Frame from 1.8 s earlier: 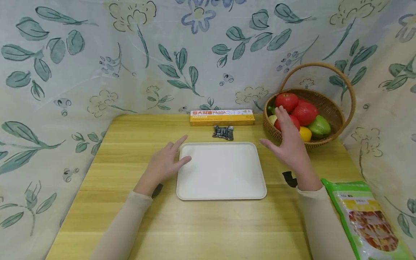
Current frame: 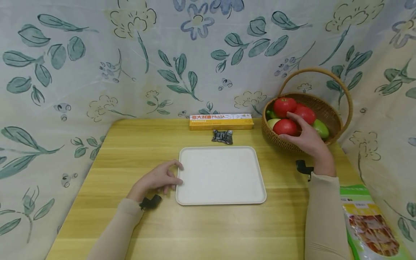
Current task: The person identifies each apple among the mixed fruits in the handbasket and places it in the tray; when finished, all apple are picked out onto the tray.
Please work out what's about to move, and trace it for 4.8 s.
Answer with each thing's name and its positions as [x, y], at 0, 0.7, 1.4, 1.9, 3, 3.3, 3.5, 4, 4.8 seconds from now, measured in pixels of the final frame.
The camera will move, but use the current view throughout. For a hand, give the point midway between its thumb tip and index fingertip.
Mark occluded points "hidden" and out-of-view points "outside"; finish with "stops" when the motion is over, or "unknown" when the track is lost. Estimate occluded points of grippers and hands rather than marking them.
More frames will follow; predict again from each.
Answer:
red apple: [285, 129] [286, 129] [288, 125] [281, 121] [219, 143] [204, 151] [198, 154] [193, 155] [192, 155]
right hand: [288, 123] [288, 125] [291, 122] [287, 115] [221, 143] [205, 150] [198, 152] [193, 152] [212, 134]

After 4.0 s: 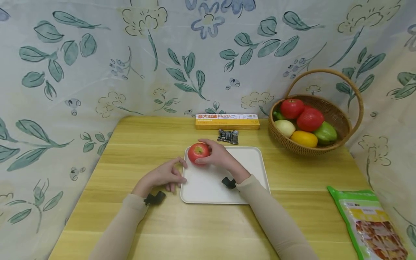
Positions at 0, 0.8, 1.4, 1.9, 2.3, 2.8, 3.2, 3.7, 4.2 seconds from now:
right hand: [199, 151] [219, 134] [300, 99] [320, 94] [318, 100] [316, 104] [314, 109] stops

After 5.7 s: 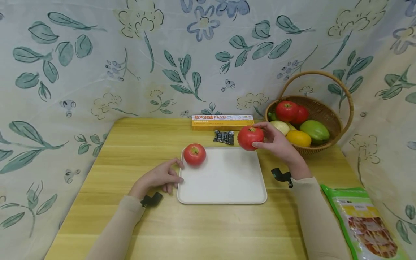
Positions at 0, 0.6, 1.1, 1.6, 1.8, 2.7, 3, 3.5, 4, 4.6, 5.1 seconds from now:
red apple: [250, 138] [243, 150] [244, 153] stops
right hand: [256, 134] [248, 147] [248, 150] [250, 154] [250, 156] [263, 140] [287, 116] [300, 94] [295, 98] [292, 103] [290, 106]

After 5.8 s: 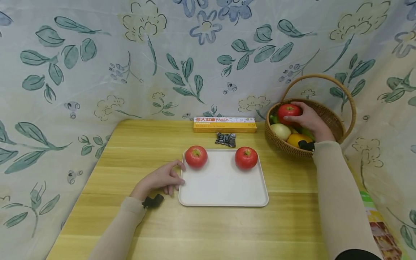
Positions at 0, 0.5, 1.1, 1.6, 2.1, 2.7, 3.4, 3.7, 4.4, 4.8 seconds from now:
red apple: [289, 114] [290, 110] [270, 115] [238, 143] [208, 173] [198, 184] stops
right hand: [293, 108] [293, 105] [274, 113] [241, 142] [209, 173] [199, 185] [199, 187] [203, 182] [273, 128] [298, 103]

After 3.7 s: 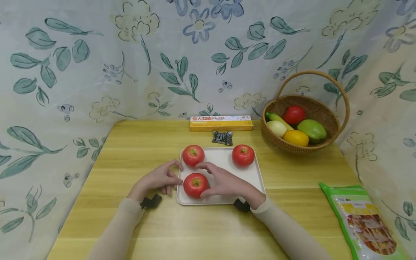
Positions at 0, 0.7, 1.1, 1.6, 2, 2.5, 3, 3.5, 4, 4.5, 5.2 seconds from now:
red apple: [294, 116] [294, 116] [294, 116] [294, 116] [294, 116] [294, 116] [294, 116] [294, 115] [293, 115] [294, 106] [280, 110]
right hand: [200, 181] [268, 125] [293, 99] [300, 91] [300, 100] [298, 103] [296, 106] [297, 109] [297, 109] [298, 98] [289, 104]

